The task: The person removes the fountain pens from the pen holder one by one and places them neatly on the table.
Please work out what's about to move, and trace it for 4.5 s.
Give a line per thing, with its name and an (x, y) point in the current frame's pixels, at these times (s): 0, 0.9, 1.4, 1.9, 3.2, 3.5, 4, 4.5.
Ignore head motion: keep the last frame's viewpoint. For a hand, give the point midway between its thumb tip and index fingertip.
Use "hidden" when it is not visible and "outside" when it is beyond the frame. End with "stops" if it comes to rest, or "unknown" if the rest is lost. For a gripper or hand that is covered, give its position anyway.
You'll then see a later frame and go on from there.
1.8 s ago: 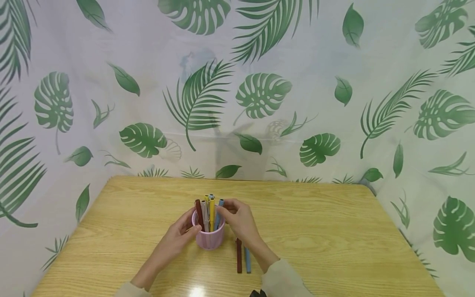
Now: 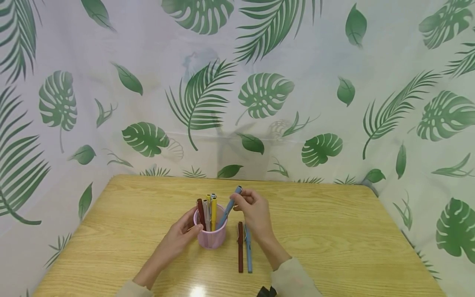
blue fountain pen: (229, 209) (248, 198) (264, 198) (272, 202) (271, 226) (269, 230) (266, 237) (264, 242)
right hand: (241, 192) (265, 183) (278, 181) (285, 185) (280, 204) (278, 206) (274, 211) (270, 215)

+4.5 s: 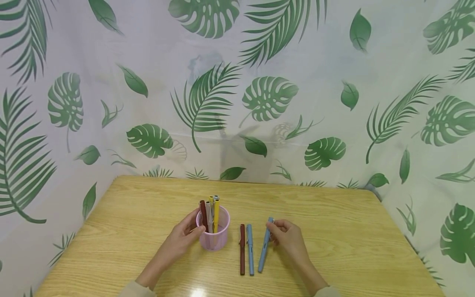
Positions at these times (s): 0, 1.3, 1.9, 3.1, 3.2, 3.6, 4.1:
blue fountain pen: (266, 245) (261, 249) (260, 251) stops
right hand: (273, 218) (265, 221) (264, 221) (253, 206) (251, 205) (243, 202) (234, 201)

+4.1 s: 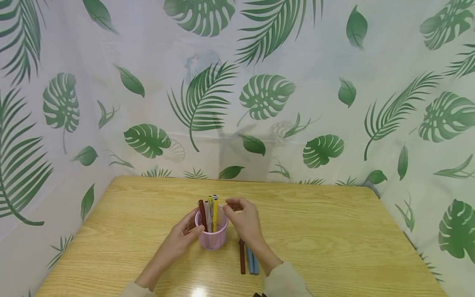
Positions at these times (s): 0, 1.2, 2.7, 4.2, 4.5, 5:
yellow fountain pen: (215, 216) (215, 219) (223, 215) (242, 206) (247, 203) (260, 201)
right hand: (233, 200) (222, 202) (235, 197) (256, 188) (262, 186) (273, 183)

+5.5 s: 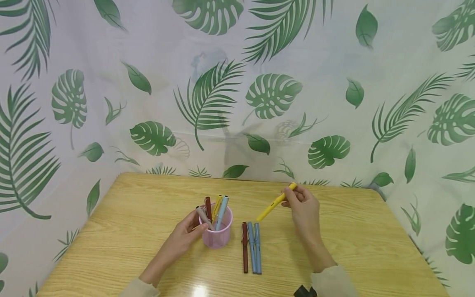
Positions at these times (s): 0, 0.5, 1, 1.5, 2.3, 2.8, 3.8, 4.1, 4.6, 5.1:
yellow fountain pen: (276, 202) (287, 211) (292, 220) (289, 232) (280, 246) (278, 251) (275, 253) (273, 254) (272, 259) (272, 259)
right hand: (289, 184) (296, 188) (297, 194) (290, 202) (280, 214) (278, 218) (274, 220) stops

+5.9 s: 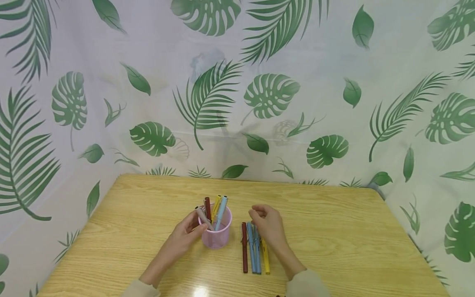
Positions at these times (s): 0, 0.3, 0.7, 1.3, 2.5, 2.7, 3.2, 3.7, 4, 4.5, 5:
pale sky-blue fountain pen: (220, 214) (220, 214) (220, 214) (220, 215) (223, 213) (227, 211) (235, 206) (247, 199) (257, 197) (272, 200) (286, 208)
right hand: (257, 205) (249, 201) (240, 199) (231, 198) (237, 197) (241, 195) (252, 191) (263, 185) (273, 183) (286, 186) (296, 191)

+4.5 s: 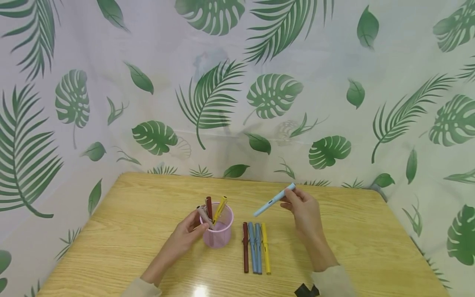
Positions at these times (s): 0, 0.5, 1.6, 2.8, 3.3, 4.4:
pale sky-blue fountain pen: (274, 200) (287, 209) (291, 225) (283, 239) (280, 242) (276, 246)
right hand: (288, 186) (298, 192) (299, 203) (289, 215) (286, 217) (280, 220)

